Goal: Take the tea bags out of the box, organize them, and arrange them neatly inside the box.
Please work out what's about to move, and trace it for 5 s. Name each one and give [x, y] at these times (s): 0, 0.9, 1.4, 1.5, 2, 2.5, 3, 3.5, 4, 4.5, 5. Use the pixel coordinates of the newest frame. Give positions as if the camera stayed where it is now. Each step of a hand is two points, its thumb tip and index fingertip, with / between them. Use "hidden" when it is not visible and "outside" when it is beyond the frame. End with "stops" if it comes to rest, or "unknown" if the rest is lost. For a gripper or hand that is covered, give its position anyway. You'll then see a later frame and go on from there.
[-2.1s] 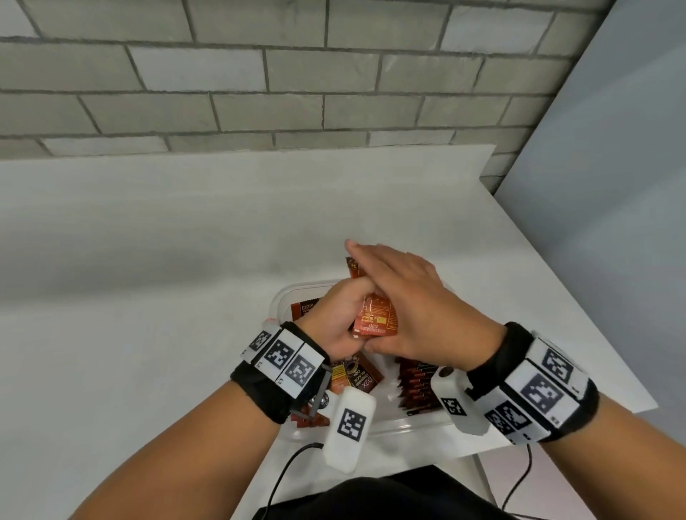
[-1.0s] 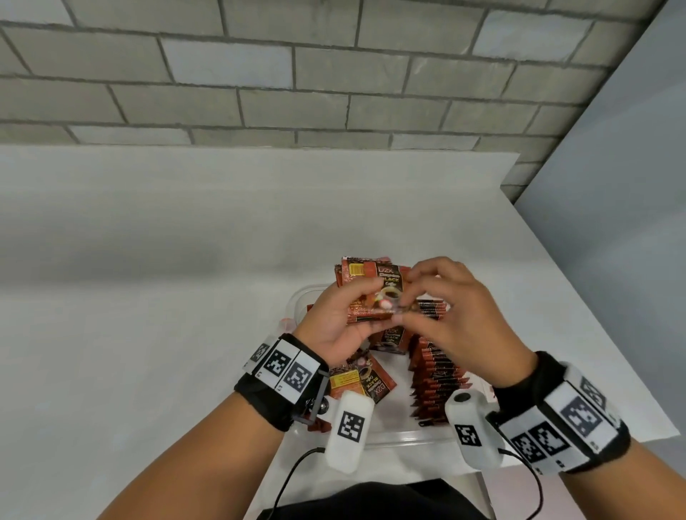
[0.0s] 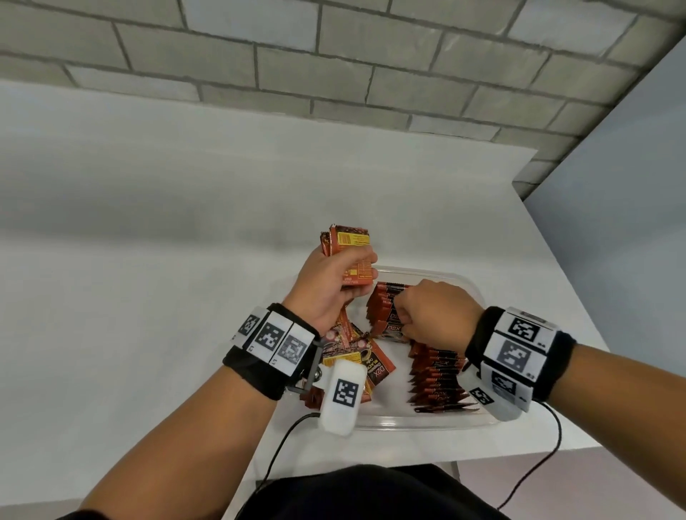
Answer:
stack of orange sachets: [349, 255] [357, 257] [360, 259] [361, 261] [371, 268] [370, 270] [351, 258] stops
orange and black sachet: hidden hidden hidden hidden [402, 272] [397, 281] [394, 330] [387, 329] [384, 327] [387, 330] hidden
left hand: [371, 247]/[372, 246] [377, 250]/[379, 249] [371, 252]/[376, 253] [370, 256]/[376, 254] [399, 262]/[406, 260] [406, 291]/[407, 258] [378, 261]/[371, 252] [377, 260]/[371, 252] [376, 261]/[372, 253] [369, 252]/[372, 253] [357, 256]/[364, 255]
right hand: [408, 319]/[410, 322] [417, 312]/[416, 316] [404, 321]/[411, 311] [406, 316]/[419, 306] [410, 265]/[421, 254] [416, 270]/[412, 239] [414, 327]/[414, 329] [414, 318]/[418, 329] [413, 316]/[415, 325] [406, 313]/[410, 312] [380, 354]/[395, 362]

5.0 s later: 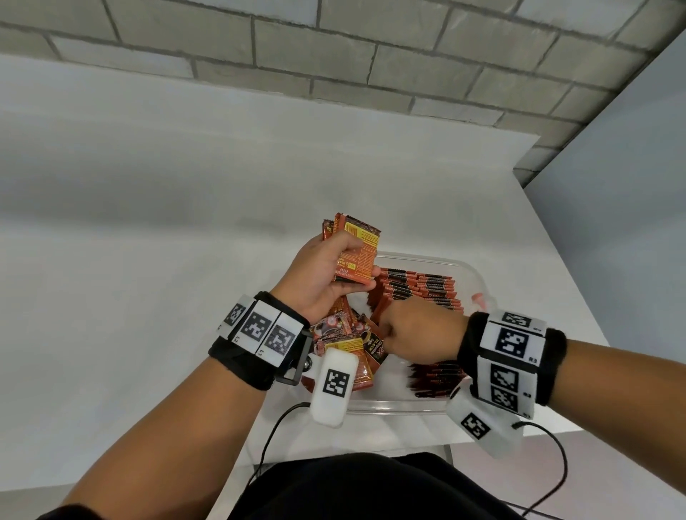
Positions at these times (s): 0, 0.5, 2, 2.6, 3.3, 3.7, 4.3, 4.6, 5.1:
stack of orange sachets: [354, 248] [354, 248] [354, 247] [364, 250] [372, 238] [347, 237] [351, 241] stops
orange and black sachet: [374, 345] [369, 343] hidden [398, 320] [398, 320] hidden hidden hidden hidden
orange and black sachet: hidden hidden hidden [388, 266] [394, 281] [401, 315] [393, 321] [389, 314] [389, 315]
left hand: [360, 240]/[368, 240] [359, 239]/[366, 238] [360, 238]/[370, 239] [398, 252]/[402, 249] [395, 258]/[401, 239] [362, 226]/[366, 229] [364, 230]/[368, 232] stops
right hand: [382, 340]/[397, 348] [368, 345]/[377, 351] [369, 336]/[370, 336] [398, 256]/[405, 246] [401, 263]/[400, 230] [408, 308]/[406, 300] [417, 309]/[413, 315] [411, 307]/[409, 313] [406, 307]/[409, 303]

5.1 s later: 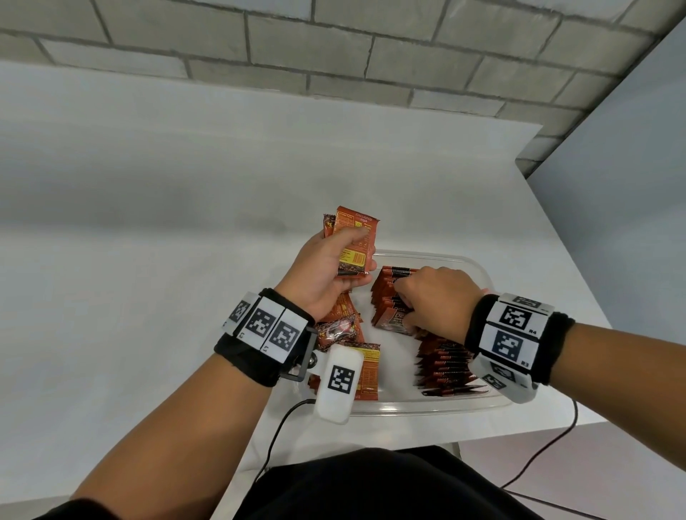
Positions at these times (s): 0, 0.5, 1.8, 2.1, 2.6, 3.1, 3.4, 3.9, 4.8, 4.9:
stack of orange sachets: [353, 241] [360, 247] [376, 255] [369, 253] [334, 245] [344, 239] [349, 243] [359, 251] [375, 260] [372, 257]
orange and black sachet: hidden hidden [417, 246] [415, 245] [402, 302] [396, 320] [394, 320] [394, 320] [403, 325] [403, 325]
left hand: [367, 230]/[369, 233] [370, 238]/[373, 239] [406, 244]/[410, 237] [398, 253]/[397, 234] [355, 228]/[357, 225] [369, 222]/[372, 216] [371, 226]/[376, 223] [363, 242]/[377, 238] [407, 273]/[412, 255] [408, 275]/[414, 254]
right hand: [410, 306]/[414, 301] [400, 312]/[419, 296] [436, 251]/[435, 230] [436, 246]/[438, 243] [420, 296]/[424, 296] [409, 320]/[409, 320] [407, 313]/[405, 314] [400, 313]/[412, 302] [428, 261]/[418, 236] [421, 269]/[421, 245]

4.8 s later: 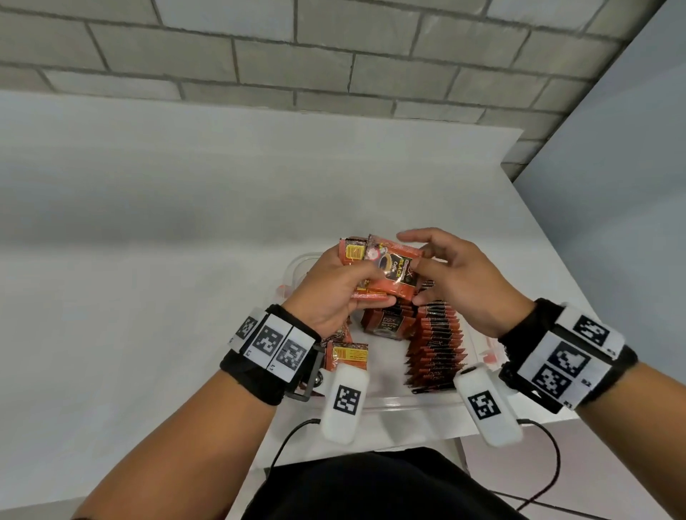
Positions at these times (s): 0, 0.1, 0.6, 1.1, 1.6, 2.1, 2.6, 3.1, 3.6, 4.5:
stack of orange sachets: [357, 261] [354, 258] [329, 252] [325, 252] [327, 253] [343, 260] [390, 239] [400, 272] [388, 320] [385, 326]
orange and black sachet: [392, 267] [392, 264] [388, 329] [378, 320] [378, 322] [382, 323] [389, 322] [389, 322] hidden hidden
left hand: [388, 272]/[392, 254] [389, 274]/[394, 254] [349, 236]/[347, 236] [342, 235]/[342, 236] [343, 237]/[344, 237] [352, 250]/[354, 246] [368, 221]/[378, 243] [395, 259]/[402, 253] [382, 257]/[383, 271] [379, 269]/[379, 282]
right hand: [407, 260]/[396, 237] [401, 268]/[400, 245] [396, 325]/[390, 315] [396, 316]/[404, 315] [394, 318]/[406, 312] [393, 317]/[412, 309] [410, 246]/[419, 246] [408, 257]/[400, 240] [402, 326]/[400, 322] [398, 316]/[397, 313]

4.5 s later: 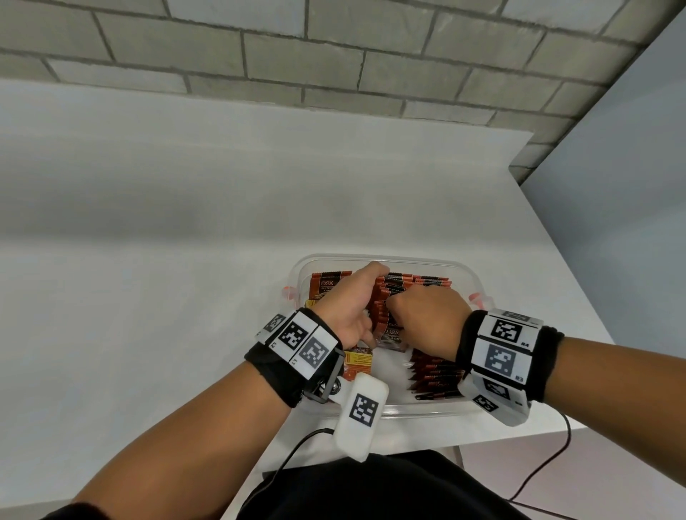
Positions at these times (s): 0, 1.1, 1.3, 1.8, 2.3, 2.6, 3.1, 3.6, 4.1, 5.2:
bunch of orange sachets: [357, 362] [357, 362] [357, 362] [334, 365] [337, 365] [346, 364] [333, 371] [329, 370] [326, 359] [373, 258]
left hand: [386, 272]/[386, 286] [281, 253]/[282, 257] [299, 288]/[294, 283] [297, 289]/[294, 283] [295, 285]/[292, 273] [290, 276]/[287, 267] [298, 289]/[293, 279] [297, 289]/[292, 278] [292, 275]/[283, 263] [376, 262]/[389, 249]
right hand: [403, 321]/[403, 318] [361, 352]/[363, 330] [348, 360]/[351, 320] [334, 376]/[337, 347] [331, 370]/[322, 340] [344, 371]/[339, 348] [330, 383]/[318, 345] [329, 384]/[325, 349] [325, 369]/[304, 340] [392, 259]/[403, 204]

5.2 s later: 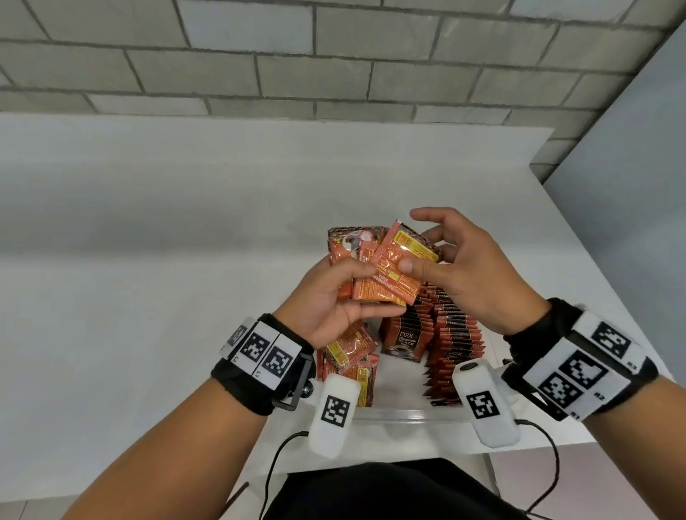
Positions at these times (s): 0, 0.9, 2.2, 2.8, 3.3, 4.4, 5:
bunch of orange sachets: [377, 264] [418, 278] [416, 275] [407, 280] [407, 287] [394, 269] [375, 268]
orange and black sachet: hidden hidden hidden hidden hidden [437, 272] [415, 292]
left hand: [380, 267]/[395, 254] [418, 267]/[425, 260] [395, 269]/[399, 267] [410, 276]/[421, 273] [434, 290]/[440, 270] [417, 240]/[420, 228] [404, 272]/[405, 237]
right hand: [396, 264]/[406, 210] [450, 282]/[447, 257] [444, 275]/[441, 259] [392, 296]/[432, 202] [379, 332]/[392, 217] [421, 278]/[429, 266] [426, 286]/[422, 266]

